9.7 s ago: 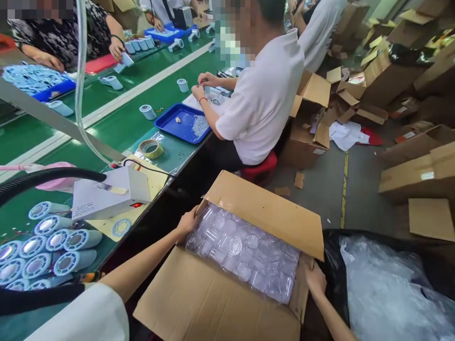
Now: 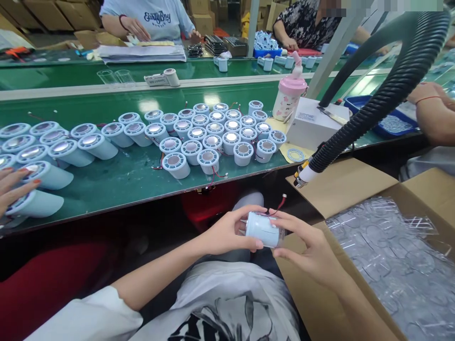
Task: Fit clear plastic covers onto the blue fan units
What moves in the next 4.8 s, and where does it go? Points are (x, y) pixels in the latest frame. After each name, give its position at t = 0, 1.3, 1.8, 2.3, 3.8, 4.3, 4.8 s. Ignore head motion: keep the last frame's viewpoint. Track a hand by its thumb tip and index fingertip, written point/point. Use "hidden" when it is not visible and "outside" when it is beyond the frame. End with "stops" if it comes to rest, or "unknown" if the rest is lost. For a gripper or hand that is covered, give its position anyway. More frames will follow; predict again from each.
blue fan unit: (262, 229) (267, 249) (270, 248) (266, 240) hidden (179, 86) (179, 86)
clear plastic cover: (271, 232) (274, 250) (276, 250) (271, 242) hidden (180, 89) (180, 89)
blue fan unit: (243, 153) (243, 153) (243, 153) (243, 153) (243, 153) (204, 168) (230, 197)
left hand: (265, 248)/(268, 211) (261, 281)/(277, 224) (261, 282)/(279, 225) (265, 265)/(270, 220) unknown
right hand: (273, 251)/(270, 222) (282, 248)/(278, 233) (290, 227)/(276, 248) (285, 236)/(280, 226) (312, 183)/(307, 172) unknown

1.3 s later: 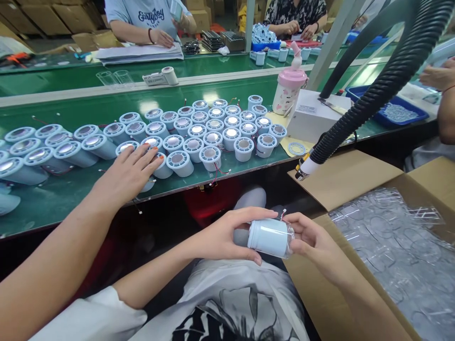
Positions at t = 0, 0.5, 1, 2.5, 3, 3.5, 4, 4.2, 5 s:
blue fan unit: (268, 238) (271, 237) (267, 231) hidden (177, 82) stops
clear plastic cover: (275, 239) (278, 239) (273, 232) hidden (178, 85) stops
blue fan unit: (243, 149) (243, 149) (243, 149) (243, 149) (205, 165) (231, 192) (248, 212) (252, 217) (258, 222)
clear plastic cover: hidden hidden hidden hidden hidden (279, 212) (265, 212) (263, 215) (260, 217)
left hand: (264, 271)/(278, 216) (264, 272)/(280, 217) (268, 256)/(272, 213) unknown
right hand: (284, 239)/(280, 225) (292, 218)/(278, 240) (287, 228)/(282, 219) (313, 176)/(309, 165) unknown

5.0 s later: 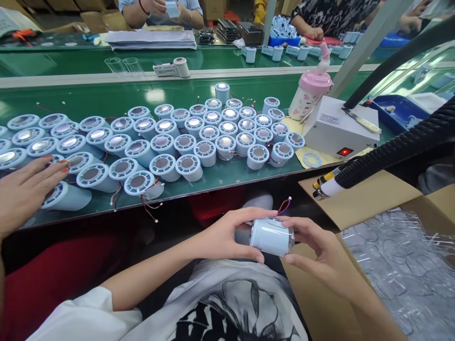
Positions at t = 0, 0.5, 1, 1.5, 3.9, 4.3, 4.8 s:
blue fan unit: (269, 237) (272, 241) (274, 228) (295, 199) (246, 231) (254, 232) (263, 227)
clear plastic cover: (277, 239) (278, 242) (282, 230) (306, 202) (381, 266) (275, 225) (276, 231)
left hand: (268, 269)/(279, 214) (265, 275)/(284, 220) (270, 248)/(279, 202) (307, 205)/(314, 187) (252, 212)/(252, 226) (265, 231)/(266, 228) (267, 251)/(277, 213)
right hand: (284, 255)/(280, 227) (288, 242)/(282, 226) (296, 217)/(282, 222) (313, 196)/(299, 198) (387, 266)/(360, 265) (277, 238)/(267, 234) (286, 219)/(283, 233)

